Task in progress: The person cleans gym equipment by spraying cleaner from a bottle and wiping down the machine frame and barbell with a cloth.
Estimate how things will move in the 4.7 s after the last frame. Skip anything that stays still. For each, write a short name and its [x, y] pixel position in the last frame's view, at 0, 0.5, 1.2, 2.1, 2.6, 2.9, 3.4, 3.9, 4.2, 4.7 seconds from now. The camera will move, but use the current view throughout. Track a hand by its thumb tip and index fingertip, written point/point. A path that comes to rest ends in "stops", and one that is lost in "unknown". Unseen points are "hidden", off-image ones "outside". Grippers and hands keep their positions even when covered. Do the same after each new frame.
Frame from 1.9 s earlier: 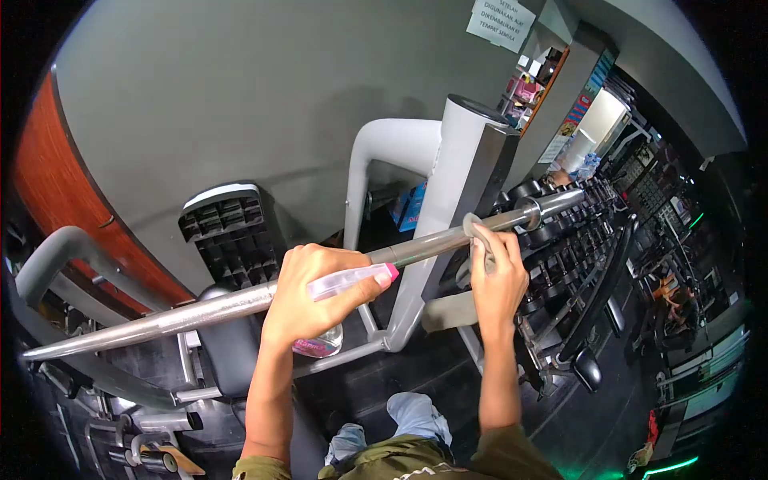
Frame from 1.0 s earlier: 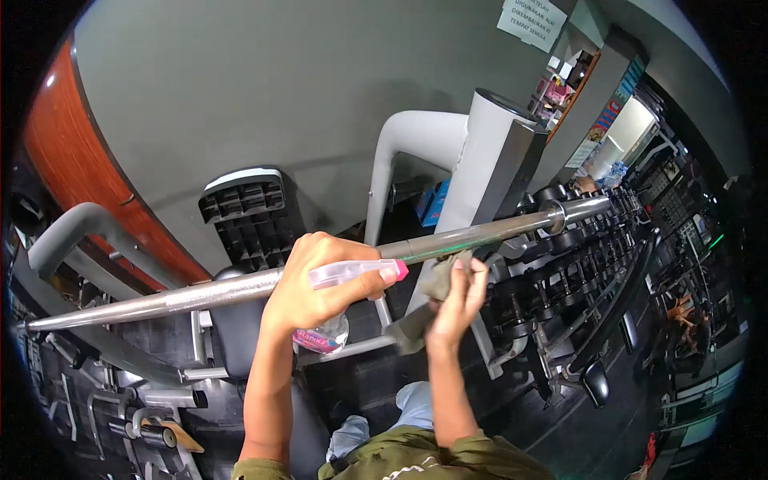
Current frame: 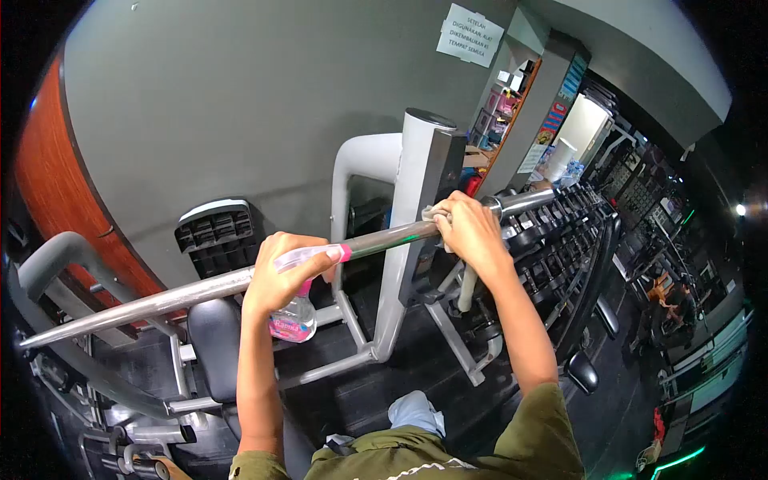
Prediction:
clear spray bottle with pink nozzle: [296, 300] [382, 277] [418, 264] [417, 256] [417, 260] [418, 259] [418, 260] [418, 260] [477, 257] [501, 245]
grey-green cleaning cloth: [458, 250] [445, 214] [474, 231] [535, 213] [496, 238] [453, 272] [471, 269] [486, 267] [521, 252] [532, 256]
left hand: [337, 251]/[326, 273] [405, 232]/[393, 256] [423, 218]/[417, 238] [426, 220]/[409, 236] [425, 225]/[409, 239] [421, 223]/[408, 237] [422, 222]/[408, 237] [422, 221]/[408, 237] [487, 217]/[468, 239] [513, 209]/[499, 225]
right hand: [439, 213]/[438, 212] [440, 223]/[429, 219] [472, 220]/[466, 225] [500, 202]/[492, 201] [492, 234]/[487, 229] [458, 235]/[444, 238] [476, 228]/[467, 230] [489, 234]/[476, 234] [528, 227]/[513, 227] [535, 239]/[526, 229]

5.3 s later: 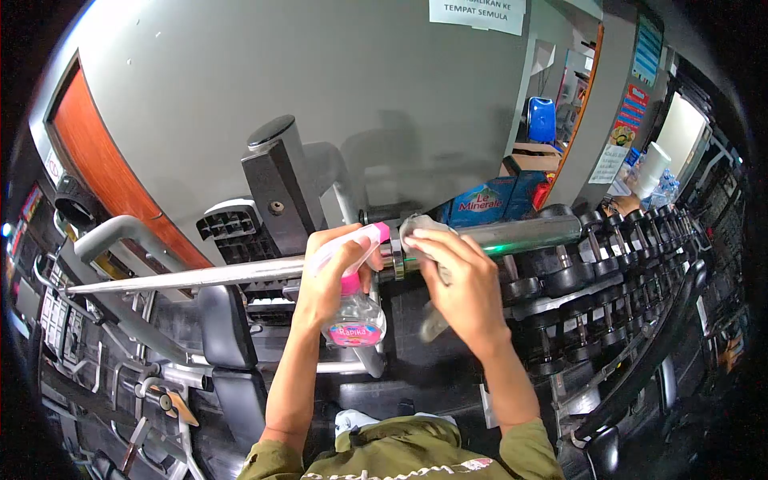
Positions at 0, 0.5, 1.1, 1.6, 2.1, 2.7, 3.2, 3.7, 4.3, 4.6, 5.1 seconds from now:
clear spray bottle with pink nozzle: [354, 298] [360, 296] [356, 301] [352, 308] [353, 308] [354, 299] [362, 295] [366, 293] [474, 274] stops
grey-green cleaning cloth: [432, 264] [472, 292] [440, 294] [395, 318] [485, 301] [497, 268] [492, 279] [510, 279] [530, 262] [551, 256] [555, 257]
left hand: [363, 232]/[376, 257] [358, 246]/[383, 255] [363, 242]/[381, 263] [366, 242]/[382, 264] [363, 242]/[382, 266] [376, 254]/[384, 278] [396, 279]/[389, 279] [388, 265]/[386, 274] [469, 206]/[465, 230] [455, 201]/[461, 227] [474, 216]/[469, 237]
right hand: [423, 260]/[414, 238] [426, 270]/[419, 249] [446, 272]/[451, 265] [420, 271]/[421, 265] [496, 243]/[498, 231] [487, 220]/[483, 214] [515, 251]/[511, 231] [520, 261]/[519, 249] [521, 259]/[519, 259] [541, 254]/[538, 238] [532, 215]/[520, 213]

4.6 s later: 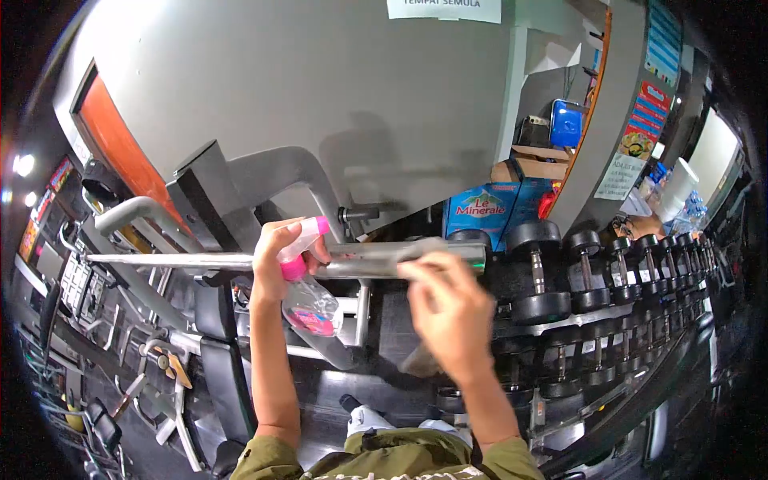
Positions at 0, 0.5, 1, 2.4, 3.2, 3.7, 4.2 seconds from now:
clear spray bottle with pink nozzle: [305, 288] [307, 289] [310, 288] [354, 299] [404, 290] [397, 295] [368, 325]
grey-green cleaning cloth: [430, 288] [452, 289] [481, 256] [483, 277] [475, 282] [410, 330] [433, 319]
left hand: [290, 221]/[321, 243] [302, 237]/[327, 254] [301, 242]/[326, 255] [353, 250]/[364, 258] [400, 250]/[402, 266] [393, 252]/[404, 267] [337, 273]/[371, 278]
right hand: [418, 284]/[408, 265] [422, 235]/[417, 231] [429, 235]/[433, 236] [490, 258]/[486, 246] [483, 240]/[469, 227] [441, 281]/[420, 281] [459, 275]/[441, 273]

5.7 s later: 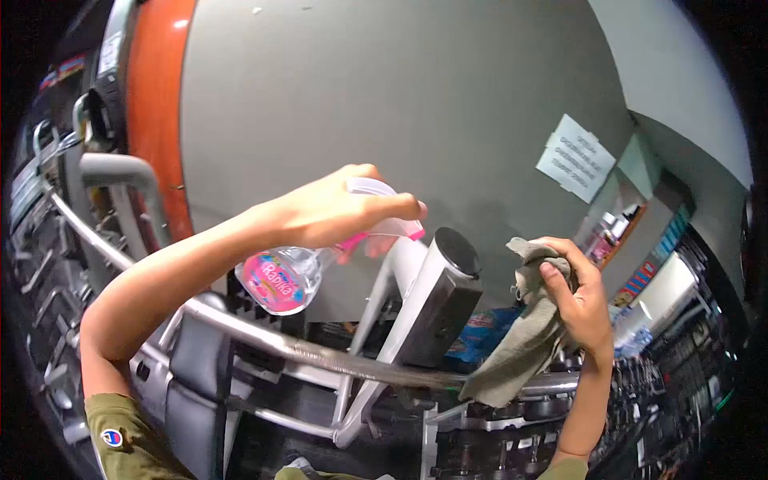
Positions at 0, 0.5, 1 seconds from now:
clear spray bottle with pink nozzle: [306, 258] [350, 237] [330, 231]
grey-green cleaning cloth: [526, 318] [499, 303] [464, 238]
left hand: [420, 211]/[394, 231] [436, 216]/[441, 231] [409, 206]/[387, 238]
right hand: [541, 265]/[537, 242] [503, 267]/[497, 242] [456, 236]/[451, 233]

